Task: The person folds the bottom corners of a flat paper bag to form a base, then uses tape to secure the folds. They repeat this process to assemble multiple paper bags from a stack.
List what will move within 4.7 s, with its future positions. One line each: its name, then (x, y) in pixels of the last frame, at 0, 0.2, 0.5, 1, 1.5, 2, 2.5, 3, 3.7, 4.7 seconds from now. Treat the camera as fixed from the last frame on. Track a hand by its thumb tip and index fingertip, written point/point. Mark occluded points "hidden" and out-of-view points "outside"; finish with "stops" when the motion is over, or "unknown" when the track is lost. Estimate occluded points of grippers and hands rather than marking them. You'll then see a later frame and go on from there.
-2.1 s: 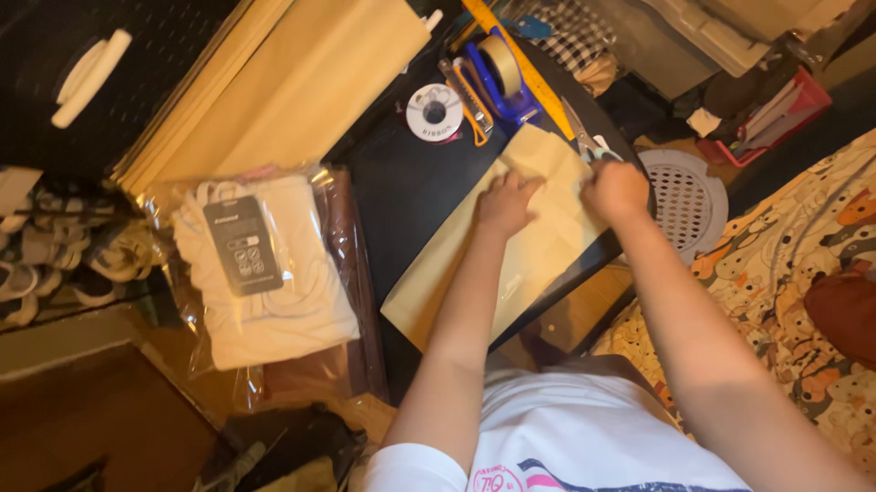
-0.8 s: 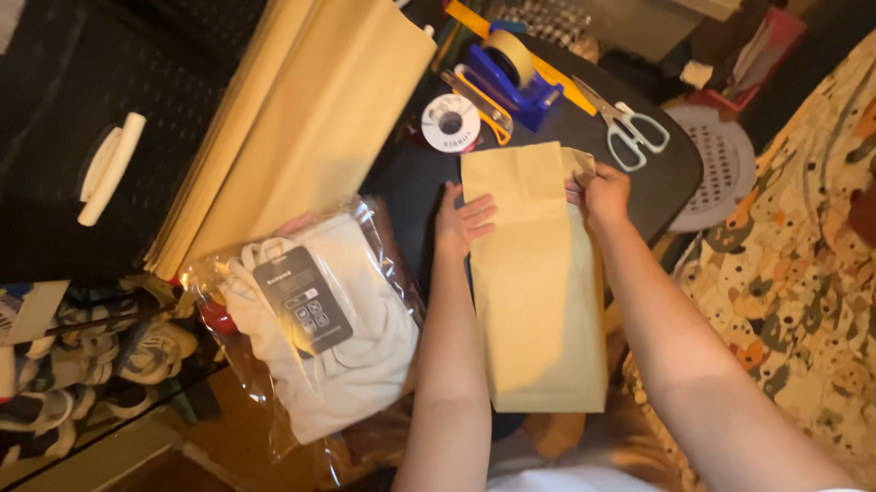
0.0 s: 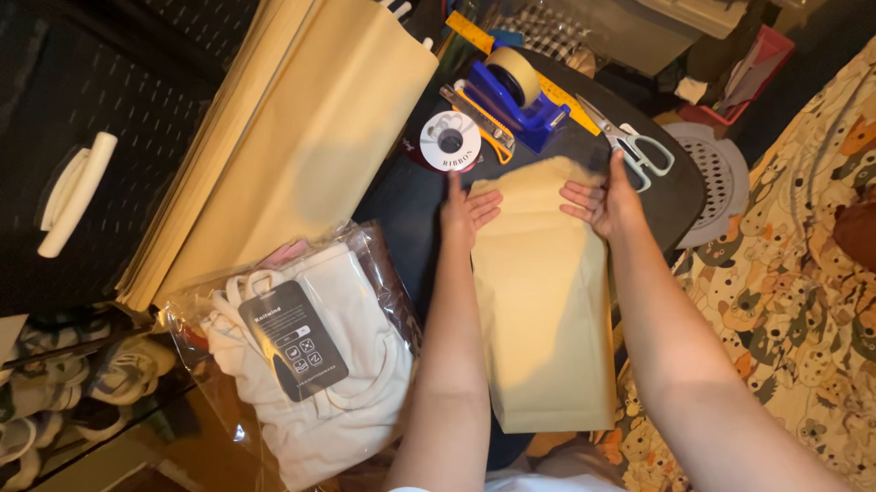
left hand: (456, 178)/(475, 189) (487, 206)/(488, 199) (479, 205)/(473, 199) (541, 229)/(545, 203) (491, 215)/(473, 185) (483, 200)/(491, 194) (516, 196)/(523, 190) (511, 214)/(517, 209) (514, 239)/(511, 209) (541, 224)/(531, 190)
right hand: (614, 157)/(592, 181) (580, 189)/(589, 183) (571, 198)/(586, 194) (538, 205)/(528, 180) (551, 211)/(545, 177) (576, 197)/(570, 190) (564, 200)/(561, 192) (546, 218)/(543, 203) (536, 229)/(566, 181) (559, 200)/(554, 194)

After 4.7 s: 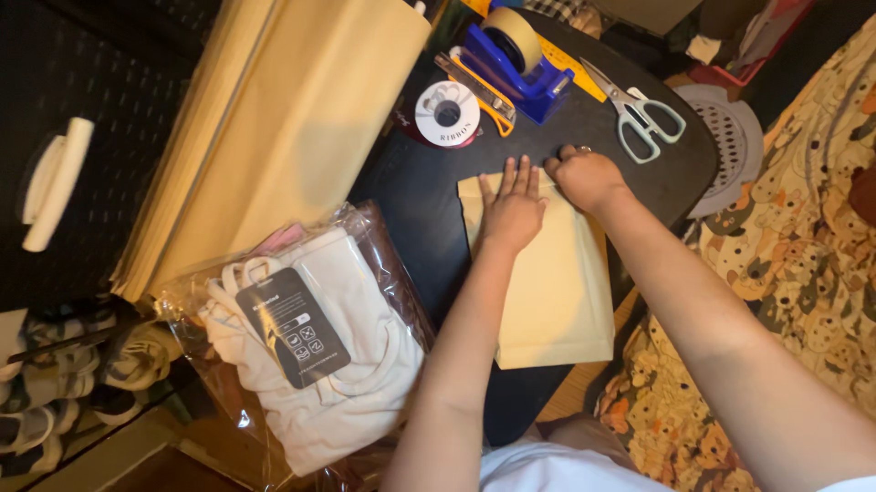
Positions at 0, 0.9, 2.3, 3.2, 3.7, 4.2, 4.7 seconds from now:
brown paper bag: (543, 267) (532, 260) (535, 244) (528, 256) (534, 255) (534, 253) (535, 245)
left hand: (542, 201)/(531, 166) (494, 182)/(458, 157) (528, 182)/(515, 164) (527, 195)/(520, 156) (545, 205)/(515, 168) (543, 202)/(520, 176) (545, 200)/(535, 170)
right hand: (561, 176)/(555, 170) (536, 186)/(539, 154) (549, 144)/(554, 133) (544, 156)/(538, 159) (525, 178)/(535, 179) (533, 182)/(540, 171) (561, 178)/(565, 167)

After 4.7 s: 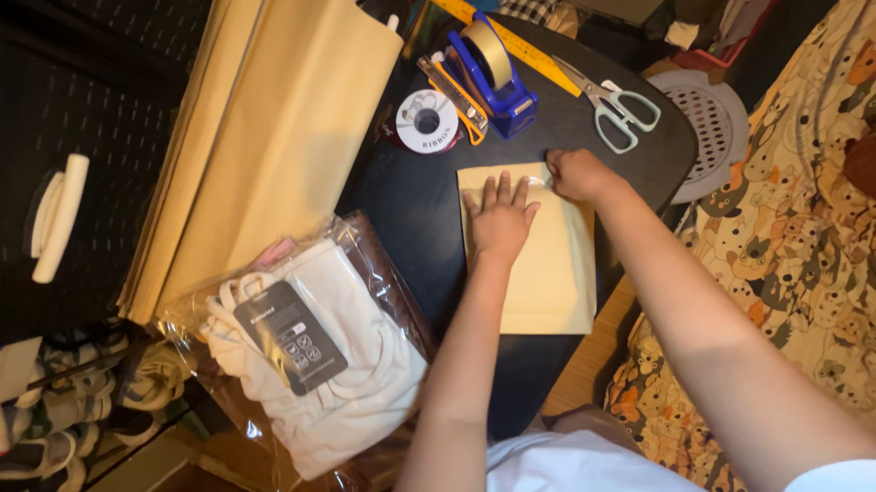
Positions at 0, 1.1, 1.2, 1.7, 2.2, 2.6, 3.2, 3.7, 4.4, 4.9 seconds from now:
brown paper bag: (531, 249) (527, 261) (527, 261) (528, 263) (522, 256) (524, 254) (523, 253) (532, 267) stops
blue tape dispenser: (491, 75) (492, 74) (491, 74) (500, 79) (500, 79) (500, 79) (500, 79) (512, 76) (484, 94) (484, 94)
left hand: (538, 204)/(526, 175) (520, 139)/(528, 129) (520, 138)/(527, 129) (554, 169)/(551, 171) (590, 232)/(582, 192) (591, 240)/(587, 206) (579, 217)/(572, 180) (511, 133)/(529, 138) (525, 152)/(517, 158) (470, 193)/(455, 201)
right hand: (552, 181)/(555, 171) (526, 101)/(526, 108) (535, 114)/(534, 120) (581, 161)/(578, 166) (574, 185)/(578, 183) (579, 192)/(592, 183) (590, 189)/(611, 178) (539, 107)/(541, 112) (529, 169)/(523, 169) (481, 197)/(490, 192)

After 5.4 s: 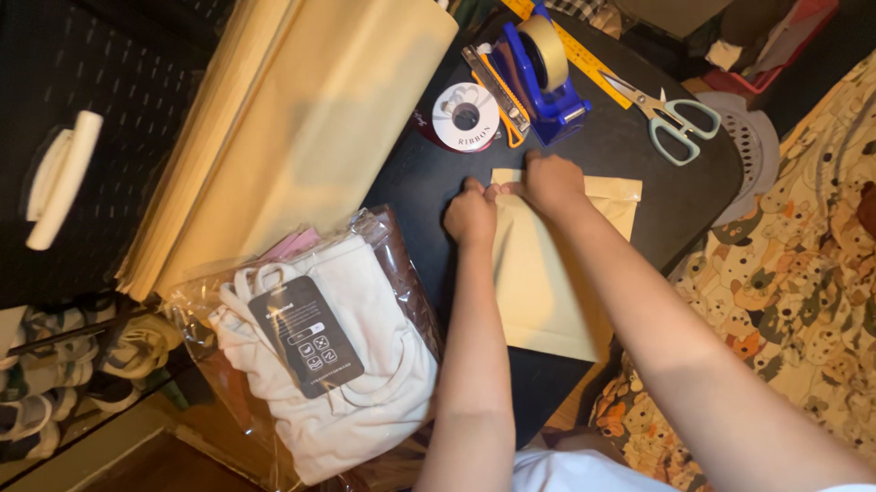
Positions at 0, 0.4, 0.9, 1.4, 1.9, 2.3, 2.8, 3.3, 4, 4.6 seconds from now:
brown paper bag: (553, 265) (554, 256) (534, 228) (496, 223) outside outside outside stops
large kraft paper sheet: (322, 130) (322, 130) (322, 130) (322, 130) (322, 130) (322, 130) (322, 130) (322, 130) (219, 119) (208, 79)
white garment in clear plastic bag: (326, 355) (326, 355) (326, 355) (326, 355) (326, 355) (326, 355) (326, 355) (254, 313) (279, 329) (285, 325)
left hand: (496, 186)/(480, 193) (515, 187)/(478, 175) (472, 172)/(467, 153) (428, 227)/(411, 202) outside (332, 38)/(290, 12) (309, 82)/(273, 58) (211, 253)/(196, 243) (253, 198)/(215, 184) (243, 196)/(219, 196)
right hand: (507, 190)/(536, 171) (543, 193)/(538, 181) (615, 163)/(609, 139) (505, 111)/(490, 89) outside outside (359, 36)/outside (317, 186)/(298, 173) (247, 132)/(248, 129) (182, 78)/(182, 78)

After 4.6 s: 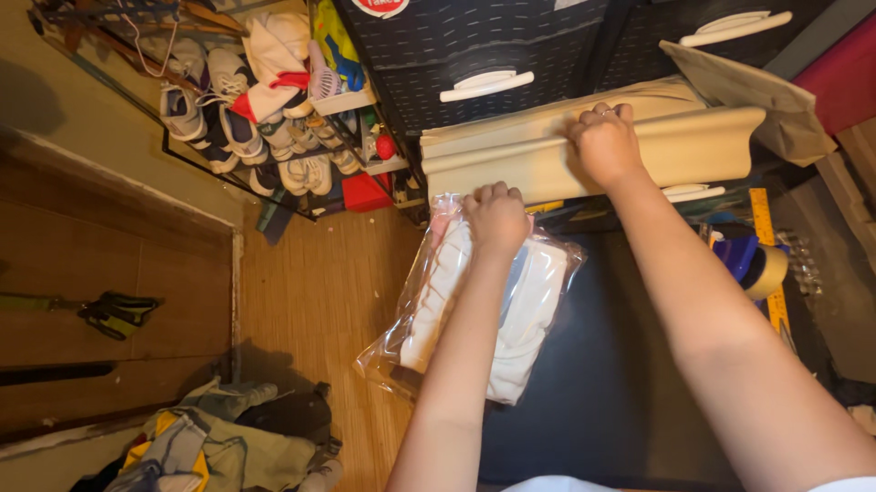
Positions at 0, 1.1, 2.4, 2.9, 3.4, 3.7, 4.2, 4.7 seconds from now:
large kraft paper sheet: (589, 157) (582, 171) (583, 180) (587, 170) (593, 164) (604, 163) stops
white garment in clear plastic bag: (482, 303) (509, 329) stops
left hand: (526, 216)/(513, 202) (537, 158)/(526, 145) (553, 189)/(526, 163) (547, 188)/(553, 167) (549, 162)/(555, 151) (567, 188)/(562, 173) (557, 165)/(558, 160) (545, 154)/(549, 150)
right hand: (574, 143)/(573, 142) (572, 192)/(574, 209) (579, 181)/(557, 189) (593, 171)/(565, 191) (586, 172)/(566, 201) (580, 178)/(569, 173) (578, 181)/(573, 194) (576, 192)/(572, 197)

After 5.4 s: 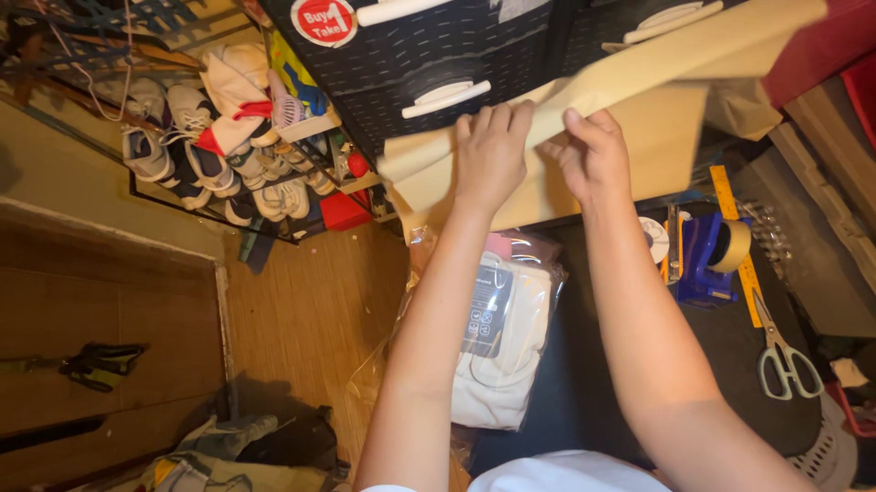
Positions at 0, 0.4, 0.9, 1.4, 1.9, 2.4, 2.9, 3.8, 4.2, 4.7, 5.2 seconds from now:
large kraft paper sheet: (582, 120) (583, 115) (570, 166) (555, 188) (576, 111) (611, 129) (795, 142) (735, 299) (701, 311) (739, 339) (739, 339)
white garment in clear plastic bag: (486, 338) (486, 338) (486, 338) (486, 338) (486, 338) (486, 338) (486, 338) (486, 338) (496, 320) (511, 319) (488, 293)
left hand: (525, 144)/(525, 102) (497, 102)/(506, 67) (543, 160)/(521, 127) (504, 176)/(508, 159) (520, 64)/(522, 53) (576, 46)/(577, 31) (687, 53)/(677, 35) (648, 344)/(633, 337) (556, 285)/(555, 271) (492, 270)/(440, 253) (467, 261)/(460, 241)
right hand: (579, 116)/(568, 106) (567, 175)/(558, 188) (560, 190)/(550, 189) (551, 223)/(547, 218) (546, 200)/(549, 195) (562, 189)/(565, 175) (719, 211)/(711, 194) (650, 344)/(642, 303) (597, 335)/(581, 312) (553, 297)/(552, 295) (562, 292)/(560, 292)

